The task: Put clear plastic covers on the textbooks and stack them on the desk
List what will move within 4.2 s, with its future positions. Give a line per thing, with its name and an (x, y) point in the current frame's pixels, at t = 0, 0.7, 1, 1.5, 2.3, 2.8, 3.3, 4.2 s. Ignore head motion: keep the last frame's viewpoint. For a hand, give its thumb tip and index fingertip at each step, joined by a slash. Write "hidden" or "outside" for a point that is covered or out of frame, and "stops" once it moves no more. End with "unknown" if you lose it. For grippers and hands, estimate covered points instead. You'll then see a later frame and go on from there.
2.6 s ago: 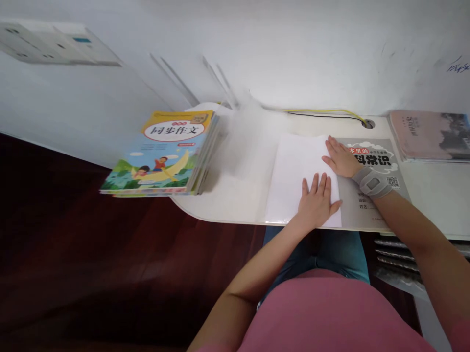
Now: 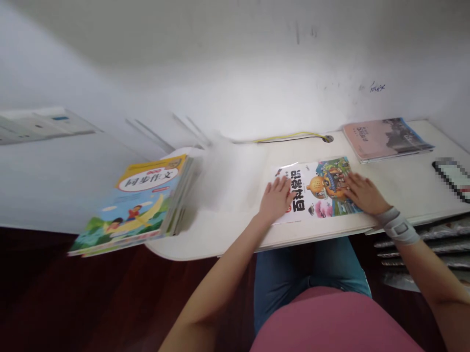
left hand: (295, 192)/(291, 179) (272, 162)/(271, 167) (274, 163)/(273, 163) (300, 163)/(294, 155) (290, 172)/(282, 164) (310, 173)/(305, 163) (279, 174)/(275, 170) (270, 163)/(267, 165)
right hand: (344, 193)/(342, 179) (341, 150)/(343, 157) (341, 155)/(340, 154) (341, 157)/(339, 154) (334, 164)/(339, 155) (314, 171)/(313, 162) (337, 163)/(335, 157) (343, 152)/(342, 149)

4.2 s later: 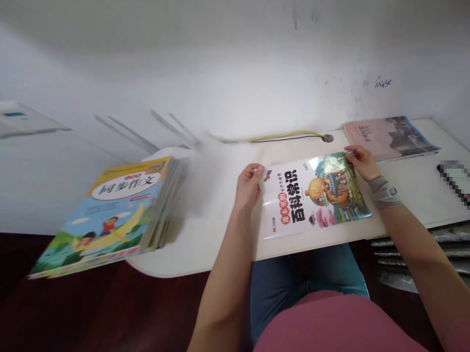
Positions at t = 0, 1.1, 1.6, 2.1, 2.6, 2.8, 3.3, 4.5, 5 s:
white encyclopedia book (百科常识) in a clear cover: (314, 195) (316, 203) (314, 202) (317, 205) (320, 208) (322, 208) (333, 210) hidden (413, 140)
left hand: (266, 168)/(263, 169) (279, 174)/(270, 162) (315, 179)/(312, 165) (283, 181)/(279, 173) (280, 166)/(275, 175) (271, 174)/(271, 180) (274, 215)/(267, 207) unknown
right hand: (346, 155)/(344, 151) (340, 160)/(346, 158) (313, 177)/(310, 165) (331, 177)/(332, 163) (333, 176)/(335, 163) (334, 176)/(335, 163) (350, 170)/(349, 158) (392, 195)/(383, 196) (394, 196)/(387, 195)

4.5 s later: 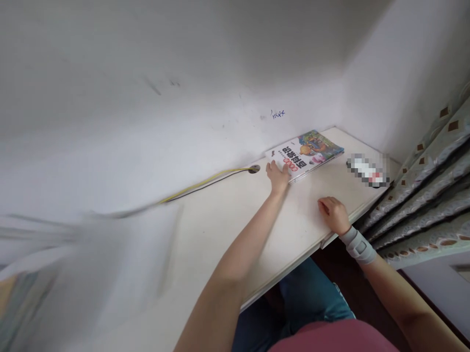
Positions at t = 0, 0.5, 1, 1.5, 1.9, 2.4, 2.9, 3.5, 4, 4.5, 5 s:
white encyclopedia book (百科常识) in a clear cover: hidden (303, 157) (294, 160) stops
yellow composition book (同步作文): (6, 298) (6, 298) (6, 298) (6, 298) (6, 298) (6, 298) (6, 298) (6, 298) outside outside (210, 270)
clear plastic book cover: hidden hidden (103, 288) (90, 295) (92, 296) (3, 303) (157, 272) (172, 290) stops
right hand: (320, 204)/(316, 206) (322, 204)/(319, 204) (276, 227)/(274, 220) (256, 249)/(252, 236) (255, 248)/(252, 235) (205, 291)/(214, 241) (295, 227)/(287, 220) (293, 261)/(289, 244) (298, 254)/(294, 231) (294, 251)/(294, 231) (294, 249)/(292, 232)

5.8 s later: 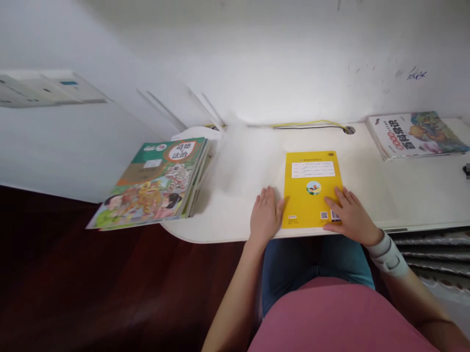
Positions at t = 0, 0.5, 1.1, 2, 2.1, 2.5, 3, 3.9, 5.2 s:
yellow composition book (同步作文): (313, 190) (307, 188) (309, 186) (320, 183) (321, 184) (326, 186) (329, 188) stops
clear plastic book cover: (316, 189) (316, 189) (316, 189) (335, 183) (336, 183) (337, 184) (339, 185) (337, 185) hidden
left hand: (283, 201)/(274, 189) (280, 201)/(278, 191) (319, 203)/(291, 171) (358, 206)/(364, 198) (361, 207)/(365, 198) (366, 215)/(368, 205) (364, 214)/(376, 201) (355, 192)/(347, 173) (351, 194)/(350, 177)
right hand: (325, 226)/(326, 199) (319, 223)/(320, 200) (327, 219)/(320, 207) (375, 203)/(372, 185) (377, 202)/(376, 184) (376, 201)/(376, 184) (370, 204)/(370, 188) (382, 201)/(382, 191) unknown

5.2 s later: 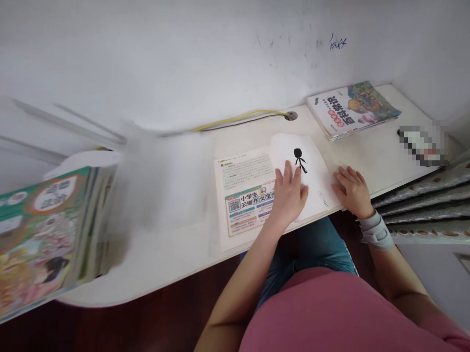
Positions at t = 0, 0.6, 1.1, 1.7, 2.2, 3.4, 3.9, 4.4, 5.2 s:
yellow composition book (同步作文): (273, 189) (275, 188) (277, 187) (278, 188) (281, 187) (279, 190) (278, 191) (301, 175) (294, 183)
clear plastic book cover: hidden (279, 187) (280, 186) (280, 187) (283, 187) (273, 192) (267, 196) (238, 194) (264, 191)
left hand: (303, 187)/(299, 169) (307, 186)/(304, 168) (310, 187)/(307, 170) (314, 187)/(309, 170) (319, 187)/(309, 171) (217, 230)/(221, 214) (212, 213)/(213, 201) (208, 215)/(207, 200) (284, 215)/(275, 198)

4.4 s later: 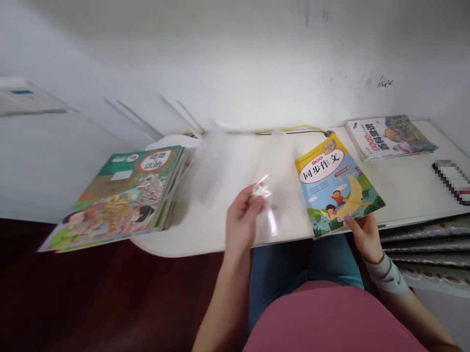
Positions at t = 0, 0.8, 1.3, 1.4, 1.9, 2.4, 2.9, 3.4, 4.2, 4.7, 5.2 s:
yellow composition book (同步作文): (337, 184) (325, 191) (325, 191) (326, 189) (331, 188) (323, 189) (318, 190) (325, 189) (324, 191) (323, 191) (315, 192)
clear plastic book cover: (285, 188) (298, 193) (297, 194) (298, 193) (289, 190) (275, 194) (271, 195) (271, 195) (270, 197) (269, 197) (277, 195)
left hand: (264, 198)/(262, 187) (312, 218)/(306, 201) (317, 227)/(306, 201) (319, 231)/(307, 201) (307, 217)/(299, 195) (272, 210)/(266, 197) (283, 214)/(268, 196) (282, 213)/(269, 196) (278, 212)/(271, 197) (280, 212)/(271, 198) (319, 214)/(308, 192)
right hand: (346, 214)/(347, 198) (354, 202)/(356, 192) (357, 205)/(355, 189) (361, 205)/(356, 188) (320, 213)/(310, 192) (293, 209)/(286, 197) (285, 195)/(277, 180) (292, 167)/(292, 150) (288, 172)/(290, 161) (283, 168)/(285, 159) (302, 167)/(299, 151)

